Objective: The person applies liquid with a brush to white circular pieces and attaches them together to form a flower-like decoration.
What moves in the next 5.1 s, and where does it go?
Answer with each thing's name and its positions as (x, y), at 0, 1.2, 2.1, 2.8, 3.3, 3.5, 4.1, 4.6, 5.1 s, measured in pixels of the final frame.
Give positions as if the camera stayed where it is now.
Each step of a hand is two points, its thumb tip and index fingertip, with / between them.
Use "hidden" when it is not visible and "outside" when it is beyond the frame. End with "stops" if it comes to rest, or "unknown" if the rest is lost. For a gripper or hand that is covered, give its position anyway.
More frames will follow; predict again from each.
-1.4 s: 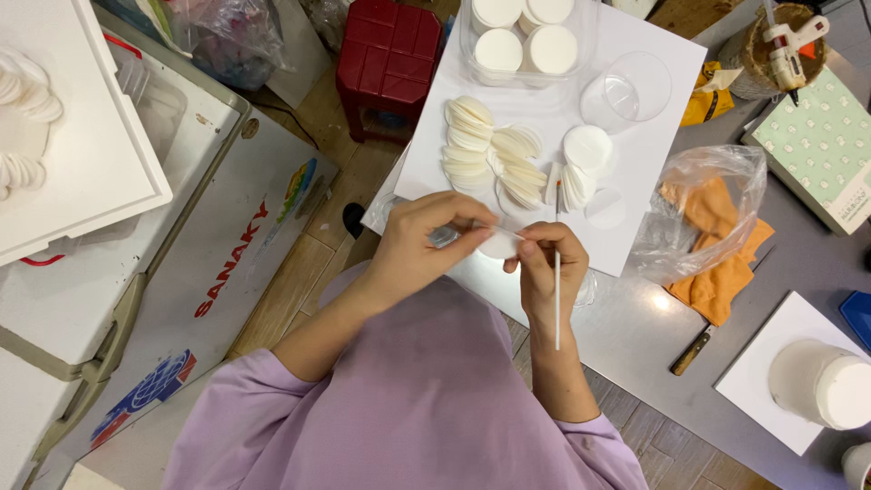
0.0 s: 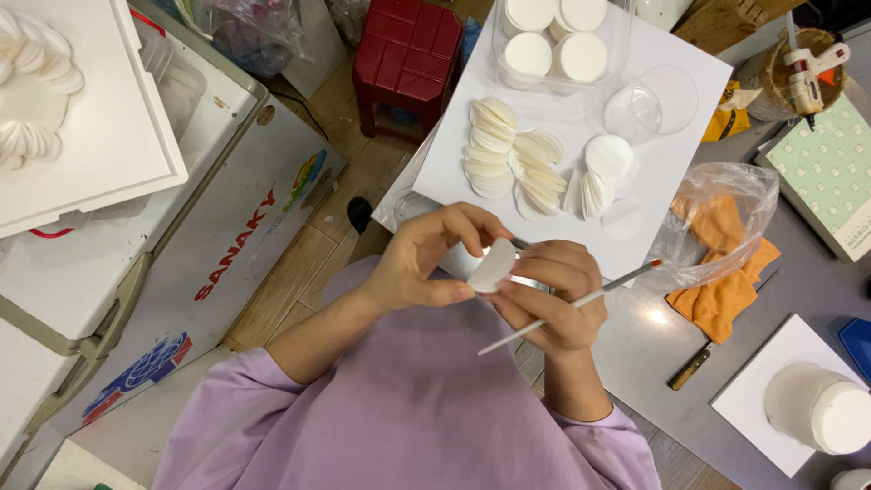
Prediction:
thin white-handled paintbrush: (572, 306) (558, 299) (705, 76) (625, 296) (653, 313) (641, 286) (705, 79) (595, 277) (582, 284)
folded white paper petal: (493, 265) (490, 266) (420, 216) (495, 269) (489, 258) (483, 249) (464, 226) (475, 238) (471, 235)
left hand: (470, 293)/(476, 255) (469, 268)/(484, 243) (395, 228)/(411, 211) (459, 266)/(479, 258) (455, 258)/(475, 250) (465, 252)/(482, 234) (456, 252)/(462, 189) (466, 254)/(492, 199) (463, 244)/(486, 197)
right hand: (477, 290)/(507, 281) (482, 316)/(501, 274) (664, 75)/(672, 91) (583, 319)/(545, 279) (569, 303)/(561, 264) (601, 264)/(615, 265) (665, 88)/(681, 97) (553, 278)/(542, 245) (539, 290)/(528, 261)

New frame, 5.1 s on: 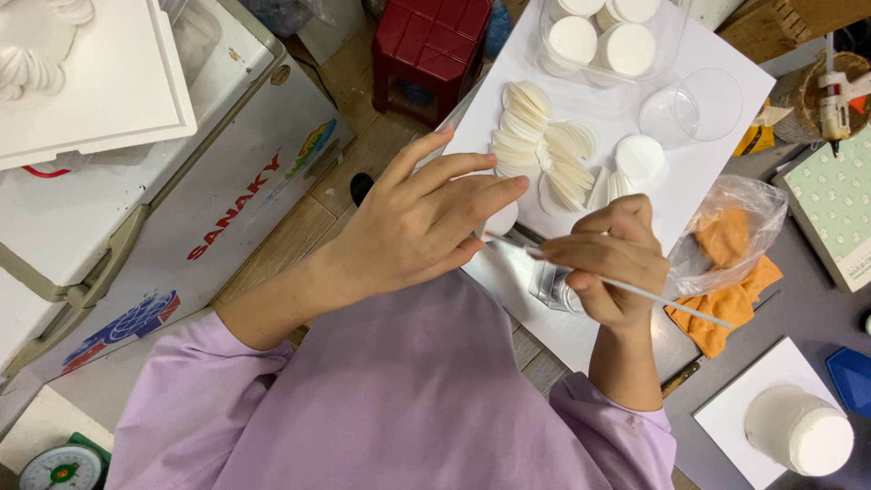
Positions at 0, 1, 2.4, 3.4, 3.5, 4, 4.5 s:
thin white-handled paintbrush: (608, 280) (610, 309) (727, 340) (606, 247) stops
folded white paper petal: (499, 218) hidden (698, 310) (549, 217) stops
left hand: (486, 227)/(523, 179) (517, 220)/(563, 203) (655, 196)/(648, 182) (545, 204)/(533, 205) (540, 207)/(530, 210) stops
right hand: (566, 281)/(551, 251) (625, 331)/(559, 284) (704, 318)/(707, 320) (557, 224)/(569, 225) (560, 221)/(573, 225) stops

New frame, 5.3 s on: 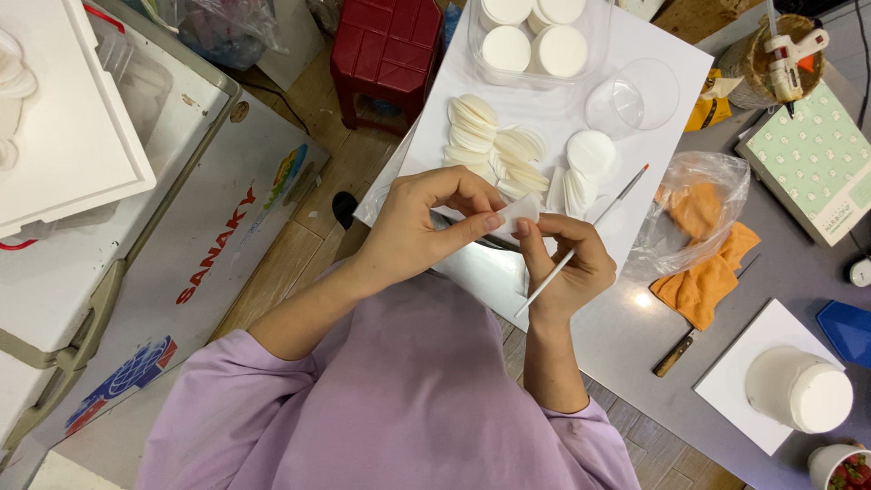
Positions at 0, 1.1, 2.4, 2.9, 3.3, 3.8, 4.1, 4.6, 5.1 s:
thin white-handled paintbrush: (582, 241) (580, 241) (542, 254) (549, 260) (626, 258) (622, 252) (608, 241) (624, 257) (611, 252)
folded white paper petal: (514, 220) (491, 243) (488, 253) (486, 272) (568, 241) (570, 230) hidden hidden hidden
white paper circle: hidden hidden hidden hidden hidden hidden (550, 219) (577, 225) (557, 222)
left hand: (496, 219)/(488, 215) (497, 235)/(477, 195) (466, 251)/(474, 241) (473, 267)/(473, 266) (500, 223)/(494, 212) (520, 206)/(511, 209) (525, 208)/(518, 203) (528, 233)/(526, 212) (505, 198)/(500, 188)
right hand: (525, 219)/(542, 222) (537, 269)/(546, 236) (488, 255)/(500, 251) (501, 270)/(507, 265) (576, 244)/(595, 233) (581, 233)/(592, 225) (553, 230)/(570, 218) (593, 231)/(595, 231) (572, 233)/(575, 232)

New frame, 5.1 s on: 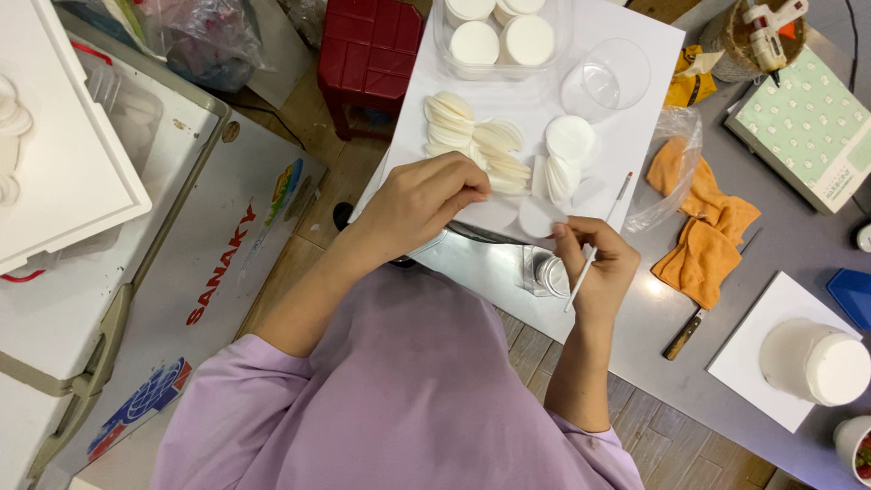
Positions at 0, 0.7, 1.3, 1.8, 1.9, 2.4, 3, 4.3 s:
thin white-handled paintbrush: (597, 242) (553, 254) (652, 189) (601, 240) (580, 239) (553, 242) (539, 254) (539, 249)
white paper circle: (542, 216) (486, 244) (445, 251) (475, 247) (475, 247) (472, 245) (474, 251) (480, 296)
white paper circle: (591, 196) (591, 196) (592, 198) (534, 249) (511, 247) (499, 249) (479, 252) hidden
left hand: (482, 198)/(476, 188) (486, 231)/(488, 217) (435, 243)/(440, 230) (467, 239)/(474, 220) (473, 241)/(478, 228) (465, 238)/(475, 225) (478, 249)/(483, 221) (464, 328)/(480, 294)
right hand: (557, 226)/(561, 225) (508, 256)/(509, 243) (589, 207)/(617, 187) (553, 244)/(563, 236) (529, 241)/(544, 240) (509, 243)/(515, 235) (509, 258)/(500, 247) (497, 285)/(507, 246)

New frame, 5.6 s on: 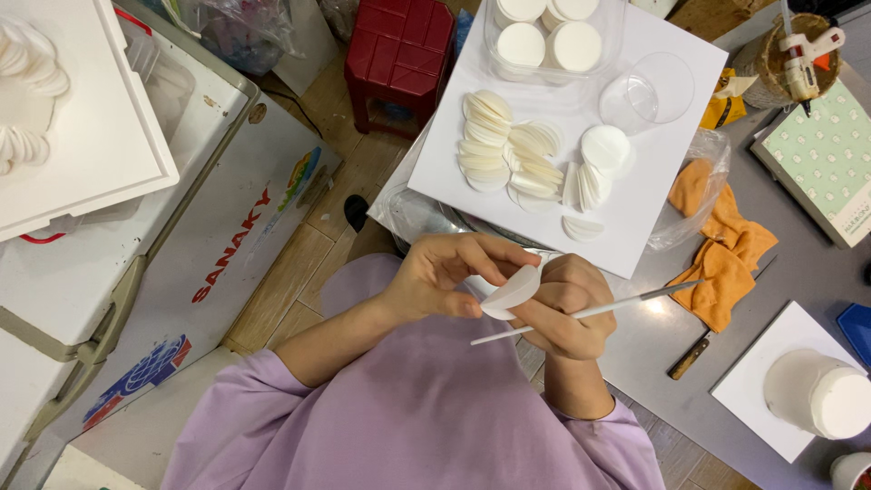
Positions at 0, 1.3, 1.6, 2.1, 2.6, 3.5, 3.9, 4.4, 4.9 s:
thin white-handled paintbrush: (588, 312) (734, 81) (661, 313) (669, 306) (623, 241) (572, 315) (564, 312) (574, 292) (565, 276)
folded white paper petal: (582, 229) (582, 229) (582, 229) (582, 229) (585, 228) (513, 281) (509, 277) (513, 266) (480, 273)
white paper circle: (512, 291) (444, 233) (488, 253) (491, 265) (468, 238) (507, 264) (507, 262) hidden hidden
left hand: (479, 313)/(492, 285) (416, 245)/(433, 230) (459, 259)/(473, 247) (457, 269)/(480, 257) (439, 244)/(456, 233) (482, 286)/(495, 264) (482, 290)/(493, 264) (489, 265)/(501, 253) (495, 276)/(492, 259)
right hand: (489, 304)/(514, 294) (752, 71)/(712, 75) (622, 339)/(584, 289) (609, 318)/(582, 273) (580, 252)/(600, 229) (536, 296)/(525, 290) (529, 295)/(519, 287) (526, 269)/(527, 281) (499, 290)/(509, 277)

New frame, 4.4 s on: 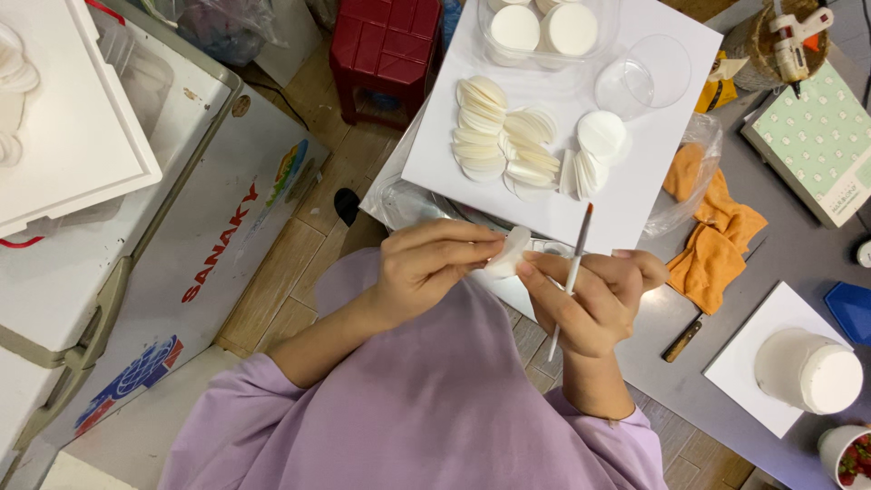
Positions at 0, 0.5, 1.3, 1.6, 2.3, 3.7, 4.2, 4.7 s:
thin white-handled paintbrush: (570, 282) (560, 266) (759, 220) (779, 132) (663, 237) (561, 266) (672, 252) (646, 247)
folded white paper petal: (508, 257) (474, 266) (470, 220) (460, 219) (440, 216) (511, 298) (634, 247) (610, 240)
left hand: (484, 257)/(496, 245) (490, 268)/(487, 251) (455, 215)/(461, 201) (447, 214)/(452, 198) (429, 209)/(437, 196) (510, 281)/(509, 268) (605, 147)/(577, 124) (593, 142)/(602, 111)
right hand: (521, 260)/(522, 271) (494, 282)/(504, 269) (789, 276)/(770, 185) (781, 114)/(775, 128) (644, 231)/(622, 228) (522, 293)/(530, 280) (646, 253)/(649, 247) (623, 243)/(626, 240)

